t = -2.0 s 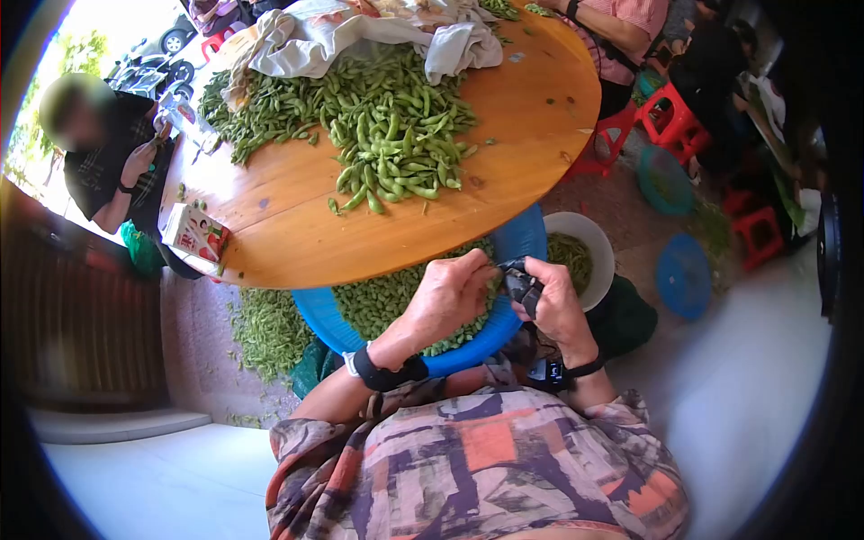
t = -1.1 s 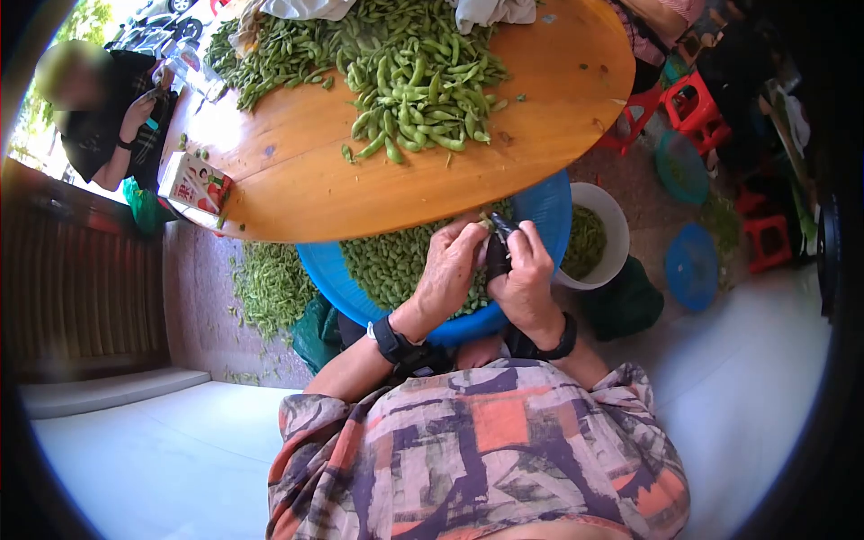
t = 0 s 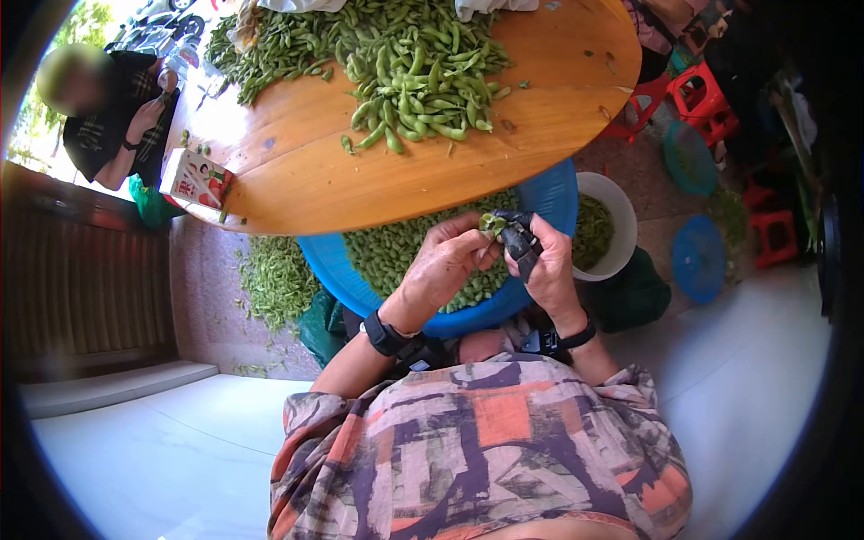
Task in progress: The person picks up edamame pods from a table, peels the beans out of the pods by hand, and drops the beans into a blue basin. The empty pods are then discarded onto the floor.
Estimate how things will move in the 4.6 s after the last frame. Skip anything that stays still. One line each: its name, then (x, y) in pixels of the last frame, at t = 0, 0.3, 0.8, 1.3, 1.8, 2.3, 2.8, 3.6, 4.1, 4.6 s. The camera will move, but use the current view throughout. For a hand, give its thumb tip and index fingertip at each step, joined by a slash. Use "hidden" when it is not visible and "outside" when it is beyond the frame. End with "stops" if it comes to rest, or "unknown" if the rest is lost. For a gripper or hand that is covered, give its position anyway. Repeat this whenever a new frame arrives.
green edamame pod: (347, 143) (347, 143) (358, 136) (467, 190) (498, 224) (493, 241) (479, 311) (480, 261) (486, 267) (476, 251)
left hand: (486, 233)/(500, 228) (484, 234)/(500, 220) (363, 141)/(366, 133) (456, 210)/(455, 203) (484, 243)/(477, 230) (488, 255)/(483, 230) (479, 277)/(479, 284) (487, 269)/(475, 262) (483, 278)/(485, 265) (460, 262)/(476, 244)
right hand: (510, 236)/(500, 225) (514, 234)/(504, 231) (653, 240)/(656, 209) (533, 215)/(509, 205) (525, 233)/(501, 239) (514, 249)/(499, 258) (501, 297)/(509, 306) (504, 280)/(503, 275) (519, 284)/(514, 276) (509, 275)/(504, 262)

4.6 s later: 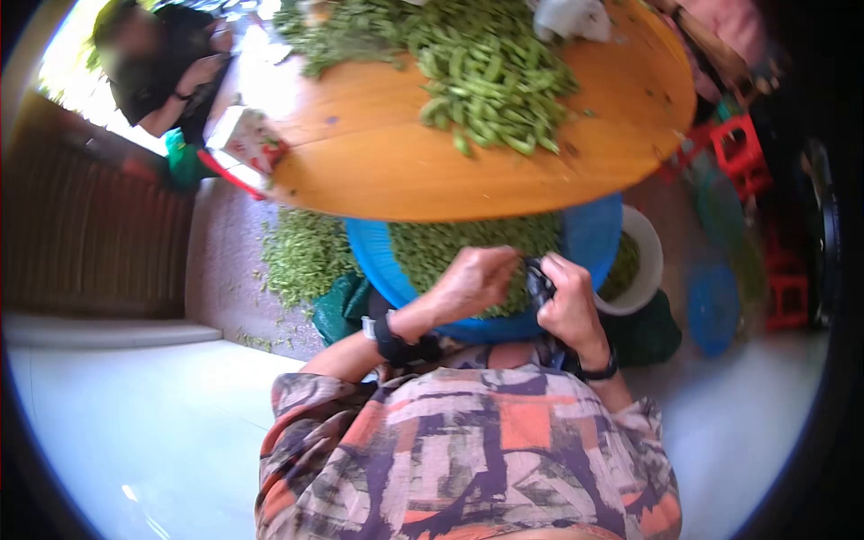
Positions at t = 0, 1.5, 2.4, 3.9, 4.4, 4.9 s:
green edamame pod: (522, 263) (526, 240) (593, 238) (597, 237) (690, 231) hidden
left hand: (505, 272)/(522, 257) (523, 275)/(520, 265) (534, 286)/(546, 286) (560, 312)/(568, 310) (511, 357)/(524, 328) (473, 368)/(480, 354)
right hand: (550, 291)/(548, 278) (537, 281)/(547, 263) (599, 265)/(608, 254) (612, 249)/(607, 260) (688, 259)/(691, 247) (666, 256)/(668, 236)

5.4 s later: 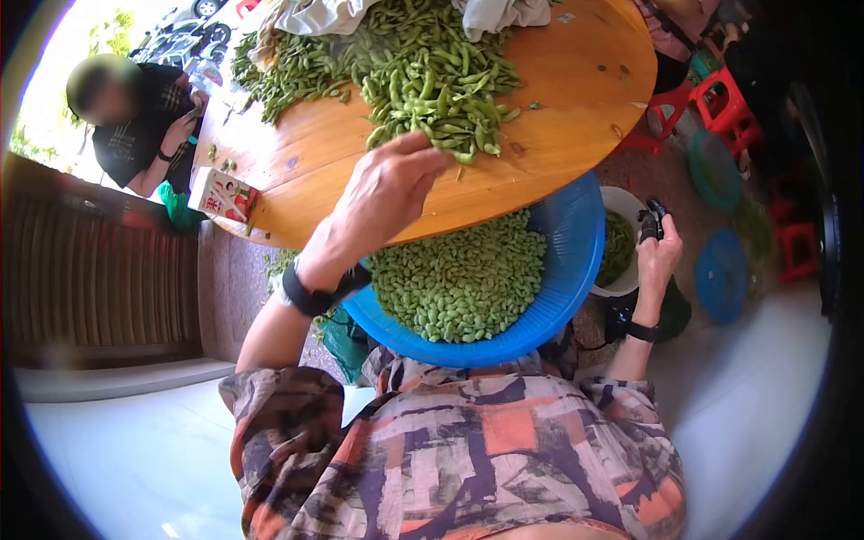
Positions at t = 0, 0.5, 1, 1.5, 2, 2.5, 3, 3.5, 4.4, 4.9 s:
green edamame pod: hidden (431, 96) (503, 179) (523, 203) (523, 208) (516, 233) (503, 279) (520, 252) (513, 244) (509, 249)
left hand: (432, 175)/(448, 164) (438, 108)/(434, 99) (485, 198)/(477, 186) (511, 220)/(503, 216) (514, 222)/(507, 218) (520, 228)/(527, 208) (511, 243)/(510, 246) (521, 263)/(516, 250) (487, 254)/(497, 246) (488, 241)/(512, 229)
right hand: (652, 235)/(650, 206) (606, 213)/(594, 185) (541, 217)/(517, 217) (554, 218)/(536, 217) (556, 225)/(534, 225) (550, 242)/(533, 241) (536, 270)/(525, 284) (550, 278)/(538, 267) (514, 275)/(511, 249) (515, 273)/(514, 253)

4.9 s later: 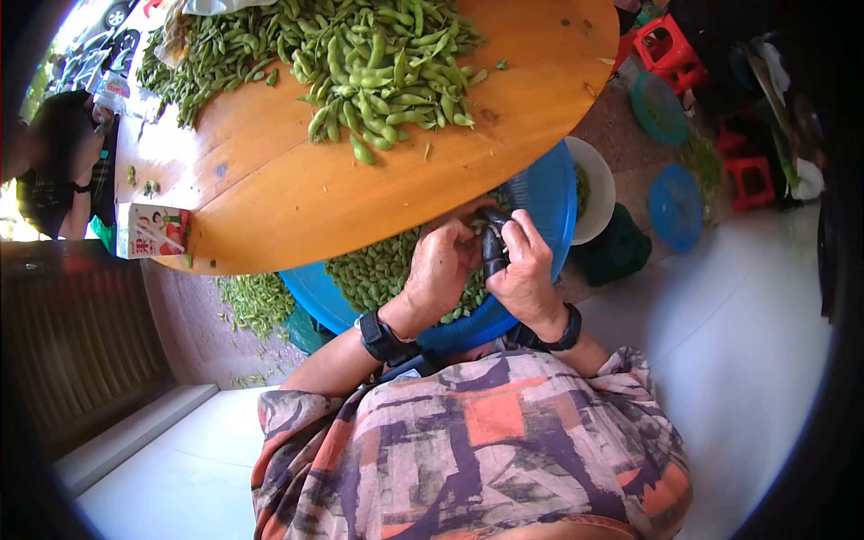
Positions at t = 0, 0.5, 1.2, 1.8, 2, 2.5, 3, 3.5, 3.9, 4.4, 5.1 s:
green edamame pod: (478, 220) (478, 217) (486, 214) (488, 216) (491, 207) (593, 173) hidden hidden hidden hidden hidden
green edamame pod: (362, 150) (362, 150) (362, 150) (362, 150) (362, 150) (371, 161) (347, 164) (479, 221) (484, 224) (484, 233) (486, 250)
left hand: (465, 222)/(488, 204) (483, 233)/(489, 234) (489, 219)/(496, 214) (502, 224)/(501, 247) (502, 226)/(503, 247) (383, 168)/(372, 168) (354, 175)/(349, 157) (486, 233)/(483, 220) (475, 231)/(478, 223) (482, 239)/(477, 244) (482, 250)/(475, 259)
right hand: (499, 252)/(497, 233) (506, 247)/(503, 228) (529, 224)/(518, 236) (519, 227)/(517, 209) (513, 226)/(508, 224) (630, 181)/(634, 165) (566, 196)/(555, 172) (504, 220)/(493, 200) (506, 248)/(494, 223) (522, 249)/(490, 229) (502, 263)/(496, 255)

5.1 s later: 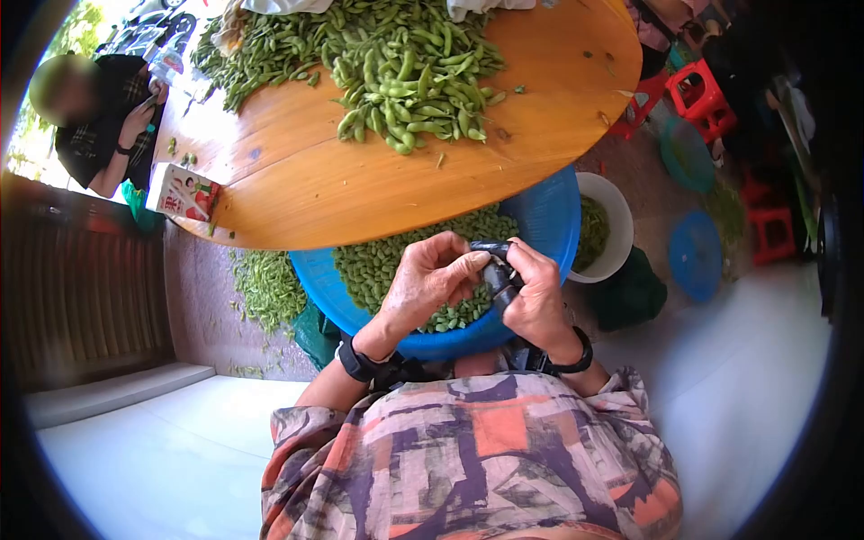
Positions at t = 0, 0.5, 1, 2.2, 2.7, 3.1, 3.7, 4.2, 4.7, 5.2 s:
green edamame pod: (486, 259) (523, 237) hidden hidden hidden hidden hidden hidden hidden hidden
green edamame pod: (398, 144) (398, 144) (403, 138) (490, 240) (492, 235) (499, 252) (492, 259) (474, 246) (474, 241) hidden
left hand: (481, 257)/(474, 266) (461, 272)/(467, 259) (385, 137)/(404, 123) (482, 246)/(484, 243) (481, 242)/(474, 253) (480, 251)/(492, 276) (493, 265)/(491, 249) (490, 279)/(478, 260) (474, 256)/(490, 227) (391, 178)/(410, 161)
right hand: (499, 272)/(494, 263) (544, 273)/(543, 255) (630, 242)/(629, 210) (503, 248)/(501, 230) (512, 258)/(496, 258) (523, 259)/(508, 262) (519, 277)/(515, 270) (486, 289)/(482, 261) (491, 270)/(491, 244) (635, 247)/(637, 216)

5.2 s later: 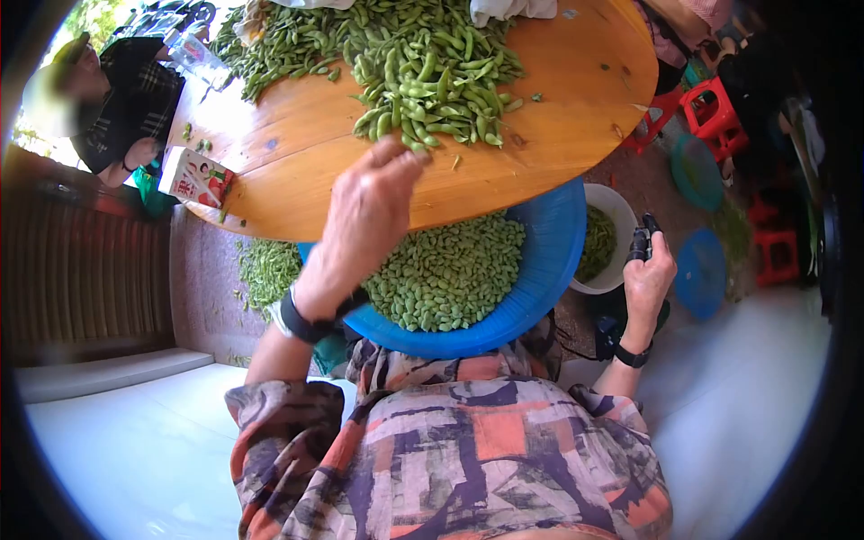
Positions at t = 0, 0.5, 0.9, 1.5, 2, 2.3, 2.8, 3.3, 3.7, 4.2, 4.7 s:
green edamame pod: hidden (449, 179) (495, 223) (500, 208) (514, 243) (504, 258) (489, 274) (497, 268) (495, 267) (486, 278) (485, 274)
left hand: (408, 176)/(427, 160) (438, 188)/(437, 182) (489, 231)/(487, 230) (490, 212)/(489, 216) (497, 236)/(493, 231) (505, 262)/(479, 272) (489, 280)/(472, 293) (493, 265)/(496, 288) (492, 275)/(482, 277) (483, 282)/(476, 286) (485, 293)/(488, 287)
right hand: (642, 260)/(646, 229) (556, 249)/(545, 221) (512, 243)/(493, 218) (522, 228)/(501, 203) (535, 263)/(526, 236) (515, 281)/(508, 258) (508, 289)/(498, 284) (519, 266)/(502, 256) (513, 255)/(504, 235) (502, 272)/(490, 266) (504, 268)/(495, 247)

